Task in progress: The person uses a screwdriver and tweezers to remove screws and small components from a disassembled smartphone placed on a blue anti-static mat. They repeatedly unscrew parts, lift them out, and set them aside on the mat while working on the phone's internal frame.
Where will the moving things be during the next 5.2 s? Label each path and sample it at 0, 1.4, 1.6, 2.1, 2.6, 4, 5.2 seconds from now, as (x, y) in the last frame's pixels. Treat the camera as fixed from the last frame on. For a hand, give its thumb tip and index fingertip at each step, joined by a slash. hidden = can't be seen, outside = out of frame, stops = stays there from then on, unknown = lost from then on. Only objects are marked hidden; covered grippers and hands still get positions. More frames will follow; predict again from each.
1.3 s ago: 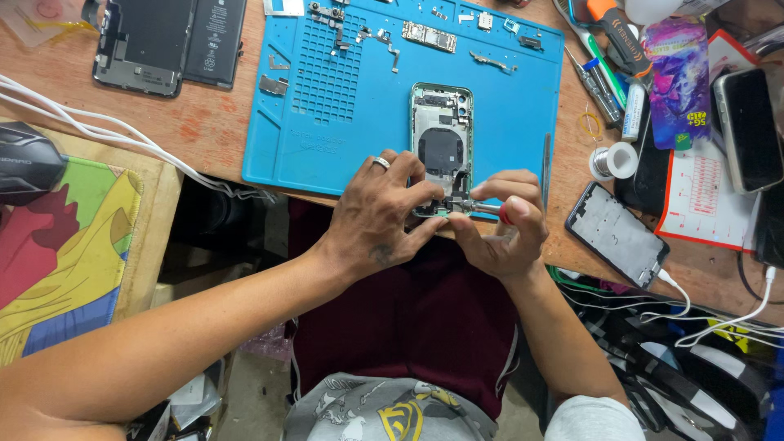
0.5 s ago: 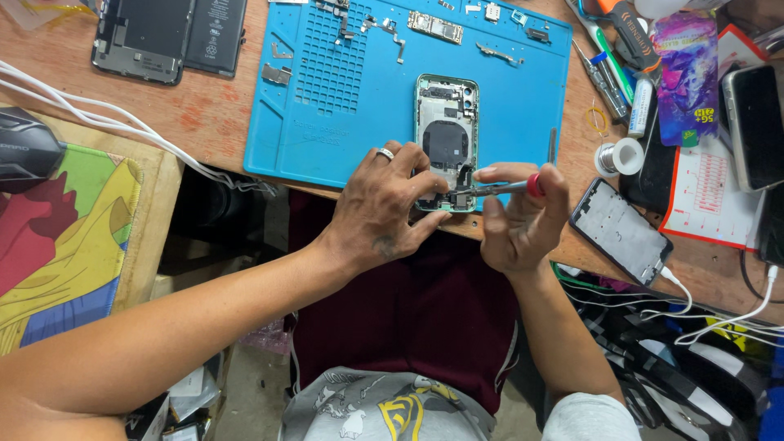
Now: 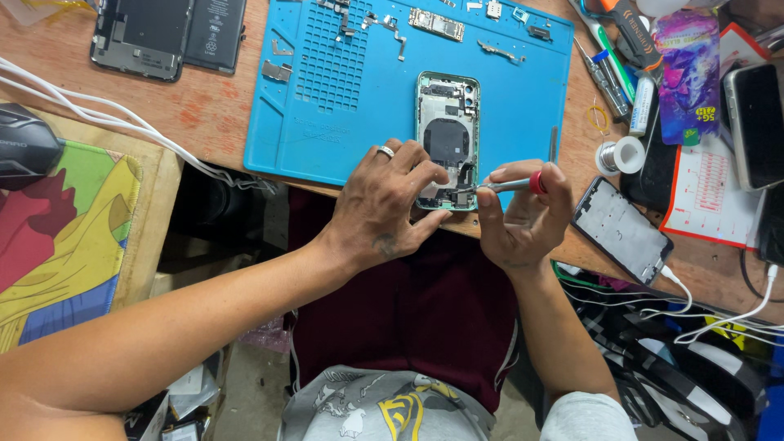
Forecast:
red-capped precision screwdriver: (506, 186) (521, 187) (555, 183) (580, 202) (586, 204) (588, 197) (558, 206)
left hand: (442, 217)/(439, 180) (442, 197)/(435, 189) (442, 194)/(435, 188) (448, 191)/(445, 185) (553, 80)/(547, 80) (525, 45)/(531, 46) (449, 227)/(443, 188)
right hand: (485, 193)/(554, 164) (505, 194)/(592, 171) (538, 188)/(633, 172) (564, 206)/(653, 199) (570, 207)/(657, 194) (572, 201)/(650, 186) (535, 206)/(621, 195)

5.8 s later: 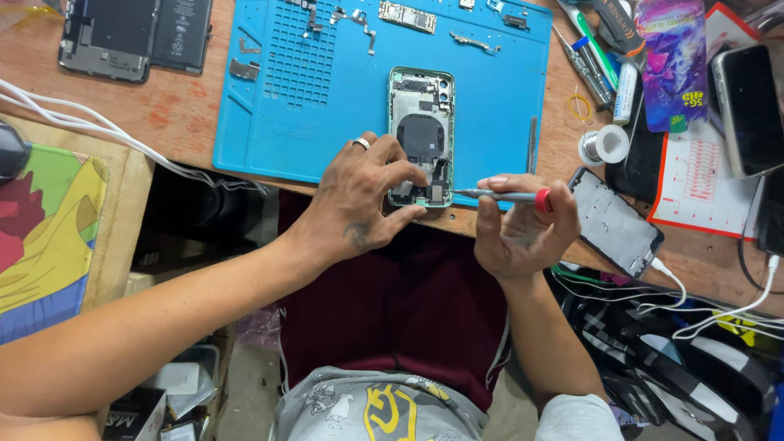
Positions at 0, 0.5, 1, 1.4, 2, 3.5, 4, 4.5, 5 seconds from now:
red-capped precision screwdriver: (506, 195) (507, 182) (506, 182) (502, 182) (490, 182) (443, 169) stops
black-capped precision screwdriver: (584, 71) (584, 71) (584, 71) (584, 71) (584, 71) (580, 61) (601, 69) (570, 140) (465, 204)
right hand: (486, 198)/(560, 182) (493, 190)/(568, 169) (493, 196)/(571, 176) (492, 196)/(565, 176) (484, 198)/(558, 175) (590, 72)/(606, 72) (608, 66)/(629, 72) (563, 151)/(588, 135) (460, 203)/(483, 182)

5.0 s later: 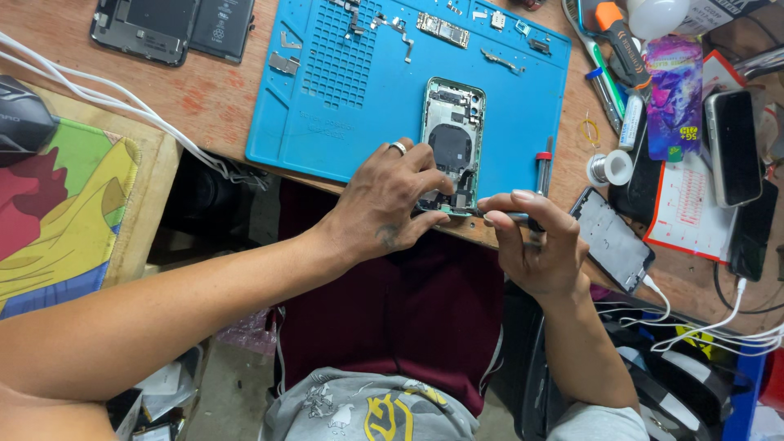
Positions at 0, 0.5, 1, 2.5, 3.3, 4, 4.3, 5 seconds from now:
right hand: (494, 215)/(524, 197) (486, 208)/(517, 187) (474, 212)/(516, 182) (471, 211)/(516, 180) (480, 219)/(501, 189) (484, 220)/(517, 199) (490, 224)/(525, 199) (492, 222)/(532, 196)

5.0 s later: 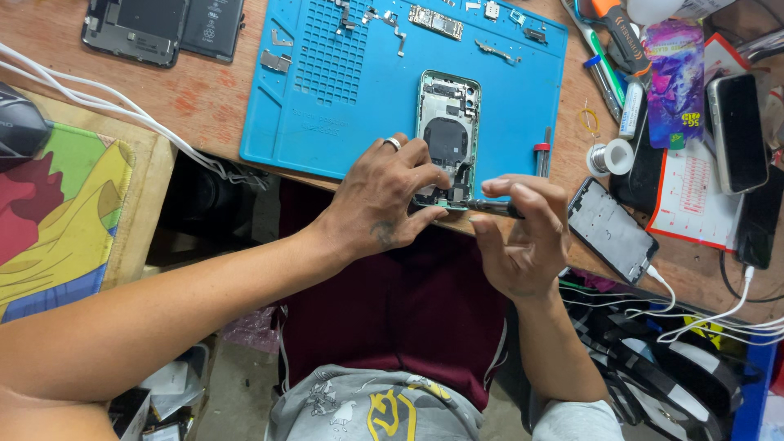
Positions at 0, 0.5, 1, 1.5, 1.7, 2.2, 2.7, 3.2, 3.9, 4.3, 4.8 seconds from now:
black-capped precision screwdriver: (492, 207) (506, 203) (511, 203) (586, 196) (558, 202) (555, 199) (556, 200) (550, 200) (553, 201) (552, 201) (568, 205)
left hand: (440, 217)/(439, 189) (442, 217)/(440, 189) (446, 208)/(438, 196) (445, 191)/(440, 185) (462, 155)/(459, 153) (548, 71)/(541, 62) (540, 52)/(543, 52) (512, 59)/(528, 64) (517, 64)/(530, 68) (518, 59)/(526, 69) (538, 68)/(537, 69)
right hand: (482, 216)/(520, 188) (496, 210)/(539, 181) (505, 211)/(562, 185) (583, 197)/(651, 190) (558, 206)/(615, 195) (555, 203)/(608, 190) (557, 204)/(611, 185) (551, 203)/(603, 184) (553, 204)/(606, 184) (553, 205)/(607, 184) (575, 209)/(636, 195)

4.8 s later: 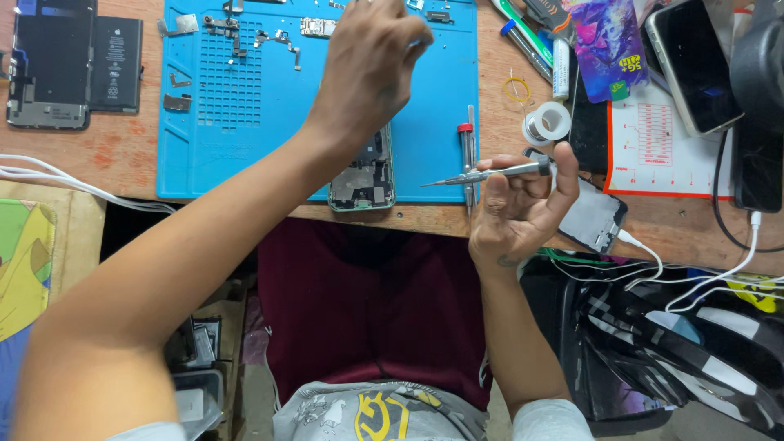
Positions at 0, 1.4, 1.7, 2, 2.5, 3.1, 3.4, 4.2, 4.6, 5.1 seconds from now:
black-capped precision screwdriver: (492, 174) (492, 111) stops
blue-capped precision screwdriver: (529, 53) (524, 50) (519, 43) (535, 79) (449, 203) (441, 201) (424, 199) (419, 195) stops
left hand: (422, 43)/(422, 44) (349, 190)/(341, 188) (353, 198)/(343, 188) (367, 224)/(355, 184) (369, 218)/(360, 186) stops
right hand: (497, 177)/(559, 148) (527, 56)/(534, 40) (525, 51)/(533, 39) (523, 77)/(565, 54) (441, 210)/(493, 186) (429, 208)/(467, 180) (405, 209)/(441, 177) (412, 205)/(437, 178) (412, 204)/(437, 180) (413, 201)/(444, 172)

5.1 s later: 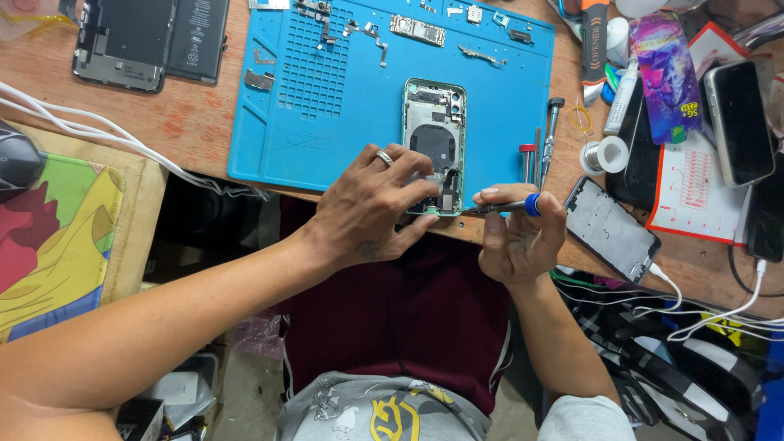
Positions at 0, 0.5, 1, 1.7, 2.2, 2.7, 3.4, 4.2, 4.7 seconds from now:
blue-capped precision screwdriver: (505, 207) (512, 202) (526, 203) (523, 199) (581, 217) (579, 214) (584, 213) (580, 209) (579, 209)
left hand: (432, 219)/(430, 188) (431, 219)/(431, 188) (436, 213)/(435, 188) (455, 215)/(446, 205) (449, 179)/(449, 174) (536, 57)/(530, 68) (523, 26)/(533, 24) (516, 34)/(529, 30) (516, 34)/(529, 38)
right hand: (487, 213)/(549, 193) (496, 209)/(565, 186) (514, 209)/(593, 192) (511, 209)/(590, 190) (569, 221)/(654, 218) (566, 217)/(646, 210) (573, 217)/(654, 205) (569, 217)/(646, 202) (569, 213)/(644, 200)

